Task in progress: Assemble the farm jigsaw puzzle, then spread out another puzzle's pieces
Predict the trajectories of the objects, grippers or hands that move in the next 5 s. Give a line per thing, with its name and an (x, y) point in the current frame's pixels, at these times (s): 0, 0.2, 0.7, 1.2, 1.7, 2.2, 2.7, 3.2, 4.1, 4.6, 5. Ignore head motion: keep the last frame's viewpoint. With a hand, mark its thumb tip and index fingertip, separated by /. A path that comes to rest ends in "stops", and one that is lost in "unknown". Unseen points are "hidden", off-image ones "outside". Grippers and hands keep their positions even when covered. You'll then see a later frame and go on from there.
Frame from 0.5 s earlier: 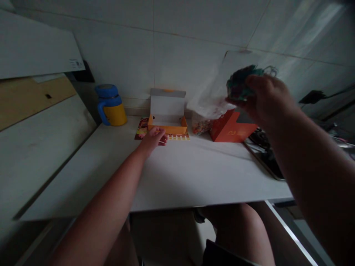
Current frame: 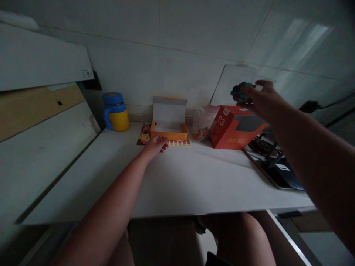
stack of jigsaw pieces: (242, 93) (234, 106) (175, 152) (182, 148) (178, 151) (180, 150) (181, 149) (180, 151) stops
left hand: (169, 139)/(166, 141) (169, 139)/(166, 142) (169, 139)/(167, 142) (173, 141)/(173, 143) (174, 139)/(180, 145) (183, 158)/(181, 140) (185, 164)/(184, 139) (184, 162)/(181, 142) (185, 158)/(184, 142) (184, 153)/(182, 142) (181, 148)/(181, 142)
right hand: (240, 86)/(253, 81) (231, 102)/(243, 97) (171, 161)/(177, 142) (178, 158)/(182, 141) (176, 161)/(179, 143) unknown

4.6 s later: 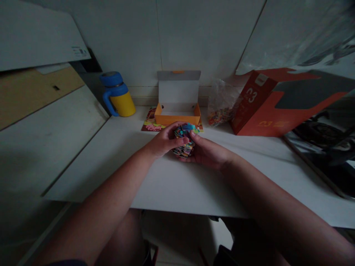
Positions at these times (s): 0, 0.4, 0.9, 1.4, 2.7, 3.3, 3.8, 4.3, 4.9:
stack of jigsaw pieces: (185, 141) (185, 141) (185, 141) (184, 141) (188, 138) (185, 134) (176, 126) (152, 116) (157, 117)
purple, blue and green jigsaw piece: hidden hidden hidden hidden hidden hidden hidden (205, 131) (203, 138)
left hand: (188, 141)/(188, 127) (185, 135)/(187, 126) (183, 132)/(185, 127) (184, 130)/(184, 128) (195, 157)/(194, 120) (182, 123)/(186, 127) (176, 118)/(178, 119) (146, 104)/(153, 110) (153, 107)/(157, 111)
right hand: (191, 132)/(178, 138) (186, 134)/(178, 138) (184, 136)/(176, 137) (179, 141)/(176, 139) (190, 130)/(184, 131) (182, 139)/(185, 131) (191, 131)/(192, 119) (207, 135)/(204, 130) (199, 138)/(205, 138)

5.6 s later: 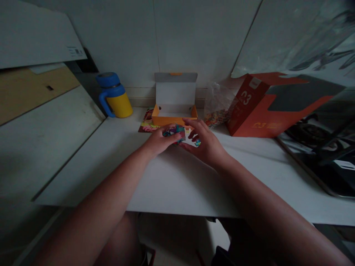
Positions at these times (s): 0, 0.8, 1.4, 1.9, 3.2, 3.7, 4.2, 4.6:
turquoise jigsaw piece: (180, 129) (190, 130) (208, 140) hidden hidden (206, 142) stops
red and teal jigsaw piece: hidden (177, 133) (176, 132) (181, 134) (182, 134) (215, 132) (218, 144) (214, 142)
left hand: (183, 134)/(182, 129) (184, 140)/(184, 132) (183, 135)/(181, 131) (186, 143)/(184, 134) (186, 140)/(184, 134) (183, 136)/(183, 132) (183, 135)/(182, 132) (180, 132)/(178, 129)
right hand: (182, 145)/(181, 123) (195, 125)/(200, 124) (210, 139)/(214, 144) (189, 133)/(191, 130) (186, 134)/(192, 137) (219, 133)/(222, 134) (220, 146)/(224, 148) (215, 139)/(216, 139)

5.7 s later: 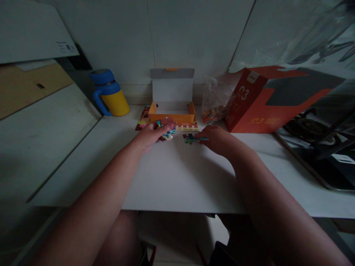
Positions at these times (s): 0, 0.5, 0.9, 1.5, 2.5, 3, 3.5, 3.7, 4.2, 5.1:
stack of jigsaw pieces: (166, 130) (163, 128) (162, 127) (162, 127) (175, 136) (165, 128) (160, 124) (161, 124) (167, 129) (176, 137)
purple, blue and green jigsaw piece: (189, 138) (179, 139) (179, 139) (170, 139) (170, 140) (170, 140) (162, 140) (158, 141) hidden hidden
turquoise jigsaw piece: (200, 137) (191, 137) (192, 138) (183, 138) (183, 137) (182, 137) (174, 137) (170, 137) hidden hidden
red and teal jigsaw piece: hidden hidden (213, 139) (195, 139) (194, 139) (194, 138) (186, 139) (181, 138) (177, 138) (177, 138)
reddish-brown jigsaw piece: (168, 122) (164, 119) (162, 118) (162, 118) (181, 128) (213, 133) (198, 139) (193, 140) (188, 139) (188, 139)
teal, pink and purple jigsaw piece: hidden hidden hidden hidden hidden (163, 118) (159, 116) (160, 116) (166, 120) (177, 130)
left hand: (174, 125)/(173, 125) (170, 122)/(169, 121) (170, 121)/(169, 120) (169, 120)/(168, 119) (184, 131)/(183, 129) (170, 118)/(169, 122) (165, 114)/(164, 119) (168, 116)/(166, 120) (173, 120)/(172, 123) (185, 132)/(183, 134)
right hand: (200, 141)/(195, 139) (191, 140)/(186, 137) (215, 144)/(211, 139) (195, 142)/(194, 140) (183, 129)/(187, 132) (208, 132)/(216, 133) (197, 139)/(205, 146) (192, 139)/(198, 145) (199, 124)/(199, 128) (177, 143)/(178, 126)

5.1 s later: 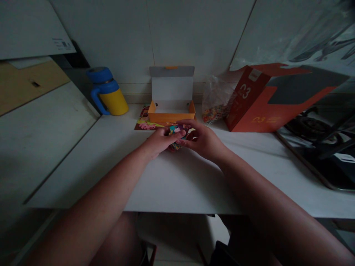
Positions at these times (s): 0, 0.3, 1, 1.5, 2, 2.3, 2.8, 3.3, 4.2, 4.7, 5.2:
stack of jigsaw pieces: (176, 137) (176, 136) (175, 130) (150, 115) (146, 113) (144, 113) (135, 112) (134, 113) (137, 114) (167, 131) (143, 117)
purple, blue and green jigsaw piece: hidden hidden hidden (153, 140) (147, 141) (146, 141) (146, 141) (146, 141) (139, 137) (139, 136) (137, 135)
turquoise jigsaw piece: hidden hidden hidden (165, 136) (158, 135) stops
red and teal jigsaw piece: (177, 137) (177, 137) (177, 137) (177, 137) (170, 137) stops
reddish-brown jigsaw piece: (189, 138) (189, 138) (189, 138) (189, 138) (182, 138) stops
teal, pink and purple jigsaw piece: (177, 129) (182, 126) (195, 116) (203, 138) (193, 137) stops
blue patterned jigsaw piece: hidden hidden (175, 122) (147, 105) (143, 102) (140, 101) (130, 101) (129, 103) (133, 103) (170, 124) (208, 135)
left hand: (185, 131)/(184, 133) (183, 129)/(182, 129) (179, 125)/(178, 126) (149, 104)/(152, 111) (143, 101)/(147, 107) (141, 100)/(145, 107) (131, 99)/(134, 103) (129, 100)/(132, 106) (133, 101)/(139, 108) (173, 128)/(172, 127) (141, 103)/(142, 109)
right hand: (178, 142)/(178, 125) (180, 137)/(184, 124) (196, 118)/(199, 115) (202, 138)/(204, 138) (196, 137)/(197, 136) (188, 139)/(189, 135) (185, 140)/(184, 137) (171, 144)/(173, 138) (147, 136)/(148, 136) (170, 125)/(176, 129) (208, 133)/(212, 131)

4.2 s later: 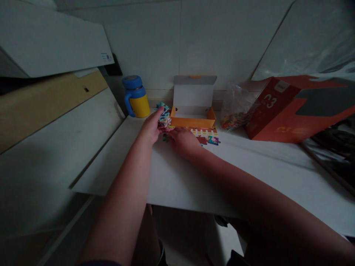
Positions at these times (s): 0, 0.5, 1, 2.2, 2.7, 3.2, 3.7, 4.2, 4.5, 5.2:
stack of jigsaw pieces: (164, 117) (191, 134) (169, 120) (173, 123) (193, 134) (196, 136) (187, 129) (185, 126) (185, 125) (188, 129)
purple, blue and green jigsaw piece: (166, 138) (172, 137) (182, 135) (182, 135) (182, 135) (182, 135) (170, 135) (163, 135) (159, 135) (156, 134)
red and teal jigsaw piece: (190, 140) (190, 140) (190, 140) (182, 138) hidden hidden hidden (184, 139) (181, 139) hidden
reddish-brown jigsaw piece: (202, 140) (202, 140) (202, 140) (194, 140) (194, 140) (194, 140) (195, 140) (195, 140) (191, 139) (185, 141)
teal, pink and purple jigsaw piece: (214, 140) (214, 140) (214, 140) (204, 139) (205, 139) (206, 140) (207, 140) (207, 140) (202, 139) (196, 139)
blue patterned jigsaw piece: (163, 107) (196, 128) (228, 140) (216, 140) (216, 140) (216, 140) (216, 141) (216, 141) (210, 140) (205, 139)
blue patterned jigsaw piece: hidden hidden hidden hidden (194, 127) (201, 130) (229, 130) (227, 142) (221, 142) (215, 141)
left hand: (164, 105)/(165, 112) (199, 132)/(194, 130) (170, 107)/(168, 113) (175, 110)/(173, 116) (203, 128)/(198, 129) (206, 137)/(199, 131) (196, 125)/(189, 124) (192, 122)/(186, 120) (192, 122)/(186, 120) (197, 127)/(190, 123)
right hand: (171, 138)/(170, 138) (198, 129)/(200, 133) (228, 139)/(232, 137) (218, 142)/(218, 141) (199, 138)/(200, 126) (203, 131)/(207, 133) (228, 127)/(232, 131) (224, 144)/(230, 146) (223, 144)/(227, 147) (215, 133)/(217, 136)

